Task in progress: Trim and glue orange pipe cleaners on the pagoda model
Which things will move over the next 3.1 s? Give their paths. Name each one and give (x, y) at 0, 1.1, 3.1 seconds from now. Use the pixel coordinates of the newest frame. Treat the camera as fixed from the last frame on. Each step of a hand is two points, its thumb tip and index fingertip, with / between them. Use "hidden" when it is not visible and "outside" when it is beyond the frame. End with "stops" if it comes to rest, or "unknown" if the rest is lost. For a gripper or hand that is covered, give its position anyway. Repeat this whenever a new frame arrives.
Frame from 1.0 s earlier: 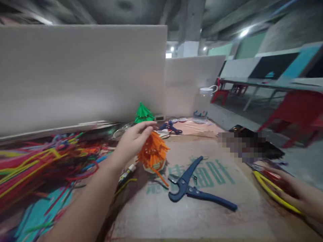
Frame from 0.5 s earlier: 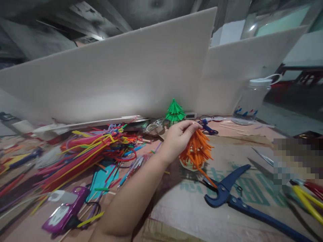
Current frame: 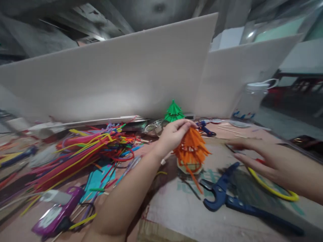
scissors with yellow and red handles: hidden (273, 166) (250, 164)
orange pipe cleaner: (194, 179) (215, 167) (212, 191)
left hand: (193, 123)/(199, 128) (190, 124)/(190, 122) (198, 153)/(193, 159)

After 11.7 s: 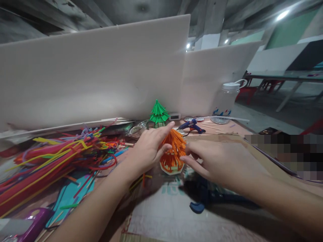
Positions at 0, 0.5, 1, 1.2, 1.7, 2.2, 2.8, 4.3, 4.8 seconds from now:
orange pipe cleaner pagoda model: (172, 151) (170, 153) (172, 153) (172, 152) (172, 153) (171, 152) (172, 153) (166, 149) (163, 151)
left hand: (172, 147)/(174, 123) (166, 142)/(170, 126) (171, 146)/(172, 127) (169, 143)/(171, 126) (170, 143)/(171, 126) (171, 146)/(169, 125) (173, 148)/(172, 124) (167, 126)/(170, 127) (166, 125)/(168, 127)
right hand: (183, 156)/(190, 159) (181, 154)/(185, 159) (180, 158)/(185, 164) (180, 156)/(182, 157) (183, 160)/(177, 157) (181, 158)/(180, 158) (179, 159)/(182, 156) unknown

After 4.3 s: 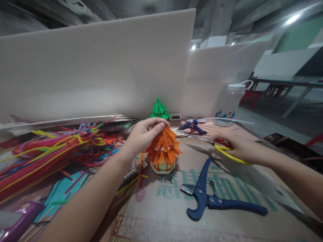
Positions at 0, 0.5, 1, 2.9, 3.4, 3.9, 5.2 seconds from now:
orange pipe cleaner pagoda model: (164, 149) (160, 151) (165, 157) (171, 154) stops
scissors with yellow and red handles: hidden hidden (217, 170) hidden hidden (214, 151) hidden
orange pipe cleaner: (140, 173) (140, 173) (140, 173) (140, 173) (138, 175) (161, 116) hidden
left hand: (166, 125)/(169, 127) (165, 124)/(167, 126) (174, 131)/(178, 135) (166, 124)/(167, 116) (144, 160)/(136, 165) (154, 127)/(154, 132) (178, 146)/(180, 148)

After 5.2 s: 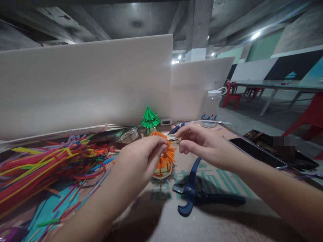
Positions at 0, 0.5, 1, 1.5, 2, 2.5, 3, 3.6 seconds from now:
orange pipe cleaner pagoda model: (164, 157) (164, 157) (164, 157) (164, 157) (164, 157) (164, 157) (164, 157) (154, 156)
scissors with yellow and red handles: hidden hidden (206, 153) (203, 168) (205, 168) (208, 141) (205, 152) (198, 153)
orange pipe cleaner: hidden (163, 137) (166, 137) (184, 153) (187, 158) hidden hidden hidden
left hand: (164, 147)/(166, 149) (168, 137)/(163, 144) (169, 138)/(166, 145) (176, 162)/(184, 160) (180, 169)/(185, 168) (148, 133)/(150, 134) (151, 130)/(150, 128) (156, 133)/(159, 131)

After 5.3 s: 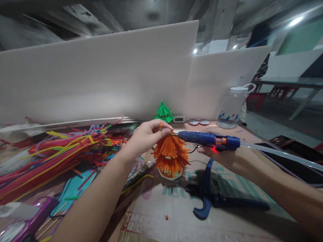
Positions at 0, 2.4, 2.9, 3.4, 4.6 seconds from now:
blue hot glue gun: (208, 141) hidden (201, 155) (197, 156) (198, 156)
orange pipe cleaner: (160, 128) (159, 124) (157, 124) (156, 123) (159, 125)
left hand: (172, 130)/(171, 133) (170, 126)/(169, 129) stops

